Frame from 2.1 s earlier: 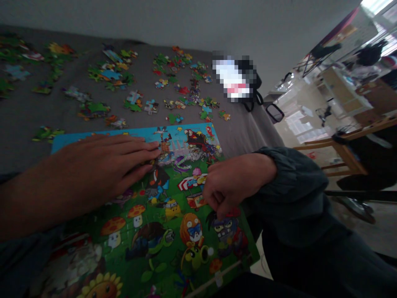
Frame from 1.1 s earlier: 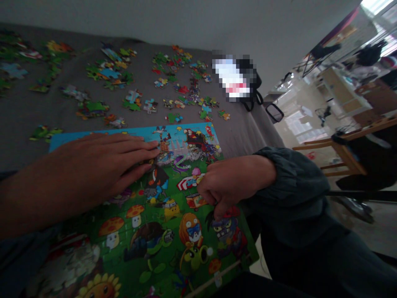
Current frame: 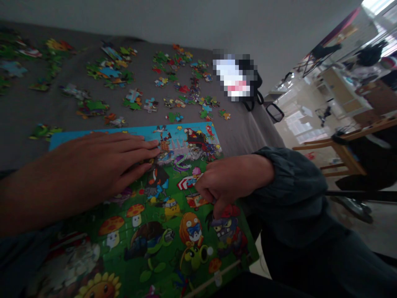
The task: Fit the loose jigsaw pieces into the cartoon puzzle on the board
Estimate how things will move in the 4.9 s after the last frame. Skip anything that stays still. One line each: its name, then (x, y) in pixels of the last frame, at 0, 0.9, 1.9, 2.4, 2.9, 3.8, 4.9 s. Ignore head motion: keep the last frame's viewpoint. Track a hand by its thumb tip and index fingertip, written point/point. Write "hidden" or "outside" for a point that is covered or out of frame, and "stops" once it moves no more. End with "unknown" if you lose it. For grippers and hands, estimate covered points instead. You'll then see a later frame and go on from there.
right hand: (217, 216)/(218, 204) (211, 215)/(210, 198) (214, 212)/(209, 199) (214, 217)/(210, 202) (214, 216)/(209, 201) (214, 212)/(210, 201) (206, 225)/(216, 202)

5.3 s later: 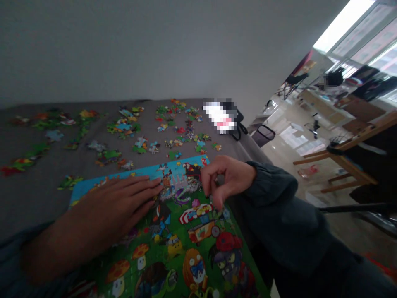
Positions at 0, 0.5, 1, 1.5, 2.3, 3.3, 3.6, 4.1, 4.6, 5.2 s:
dark green jigsaw piece: hidden hidden hidden hidden hidden hidden (74, 150) (99, 167) (65, 280) (77, 248)
left hand: (151, 206)/(165, 191) (151, 201)/(165, 189) (155, 204)/(167, 189) (156, 202)/(167, 188) (118, 168)/(127, 165) (97, 137)/(95, 127) (75, 153)/(76, 141) (92, 174)/(94, 165) (65, 270)/(75, 278) (87, 258)/(100, 237)
right hand: (210, 210)/(208, 194) (198, 129)/(198, 128) (201, 139)/(200, 135) (201, 141)/(200, 134) (199, 143)/(193, 140) (196, 141)/(191, 138) (197, 141)/(192, 138) (197, 141)/(192, 138) (199, 144)/(193, 140) (200, 146)/(195, 139)

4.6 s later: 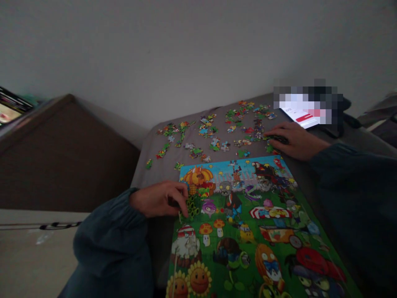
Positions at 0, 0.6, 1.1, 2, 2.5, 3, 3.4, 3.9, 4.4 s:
dark green jigsaw piece: (182, 215) (185, 201) (184, 205) (184, 202) (185, 201) (188, 201) (187, 201) (187, 203) (187, 205)
left hand: (182, 210)/(186, 217) (190, 209)/(194, 200) (189, 214)/(183, 205) (189, 216)/(179, 201) (190, 213)/(180, 201) (194, 214)/(192, 202) (194, 214)/(188, 203) (189, 216)/(196, 201) (188, 216)/(192, 205)

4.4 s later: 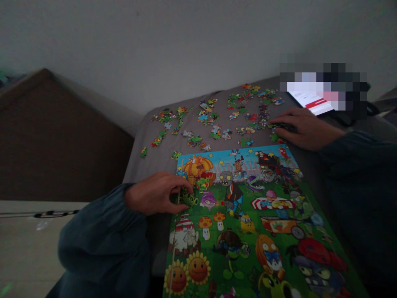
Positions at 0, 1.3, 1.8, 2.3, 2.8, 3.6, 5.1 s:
green leafy jigsaw piece: (176, 155) (176, 155) (176, 155) (176, 155) (176, 155) (176, 155) (187, 190)
left hand: (186, 206)/(190, 196) (183, 227)/(177, 202) (190, 212)/(176, 197) (185, 208)/(172, 193) (186, 207)/(172, 192) (171, 157)/(172, 149) (185, 191)/(183, 190)

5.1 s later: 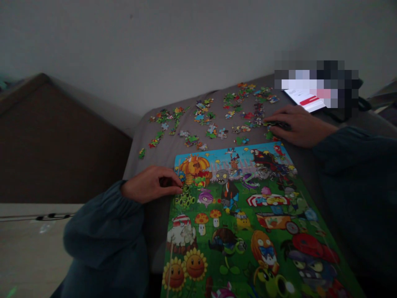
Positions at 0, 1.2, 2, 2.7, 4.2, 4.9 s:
green and yellow jigsaw piece: (142, 153) (140, 150) (191, 174) (199, 241) (207, 244) (203, 238)
left hand: (182, 190)/(181, 189) (145, 152)/(142, 144) (188, 175)/(183, 175) (194, 237)/(207, 243) (204, 243)/(210, 248) (210, 253)/(201, 237)

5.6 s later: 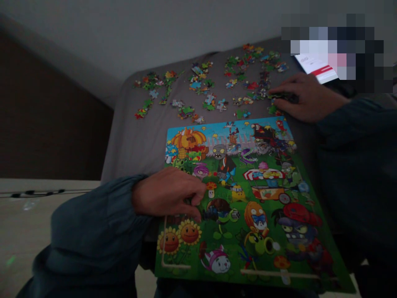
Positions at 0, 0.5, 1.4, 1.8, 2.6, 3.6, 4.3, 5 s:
orange and red jigsaw piece: hidden hidden (136, 79) (136, 79) (136, 79) (132, 63) (137, 80) hidden
left hand: (199, 221)/(189, 205) (187, 161)/(171, 161) (170, 154)/(162, 142) (185, 118)/(182, 107) (164, 120)/(162, 111) (138, 57)/(135, 56) (145, 79)/(141, 80) (199, 77)/(197, 72)
right hand: (273, 103)/(267, 94) (274, 102)/(263, 96) (270, 101)/(261, 96) stops

